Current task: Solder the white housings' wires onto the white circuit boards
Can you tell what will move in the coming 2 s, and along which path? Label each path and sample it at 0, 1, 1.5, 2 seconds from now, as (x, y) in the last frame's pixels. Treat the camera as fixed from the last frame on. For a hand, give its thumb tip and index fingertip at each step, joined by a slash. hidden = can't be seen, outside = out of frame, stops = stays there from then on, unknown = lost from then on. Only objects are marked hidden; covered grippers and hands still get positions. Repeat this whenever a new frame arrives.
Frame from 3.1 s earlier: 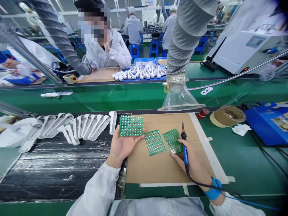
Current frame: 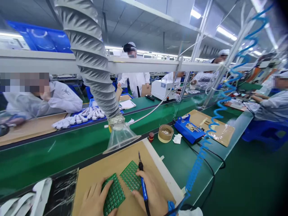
blue soldering iron: (143, 182) (159, 174) (176, 132) (176, 135)
left hand: (109, 205)/(111, 182) outside/(114, 184) (104, 214)/(114, 179) unknown
right hand: (138, 193)/(136, 174) (153, 171)/(152, 161) (172, 128)/(170, 131) (170, 135)/(170, 134)

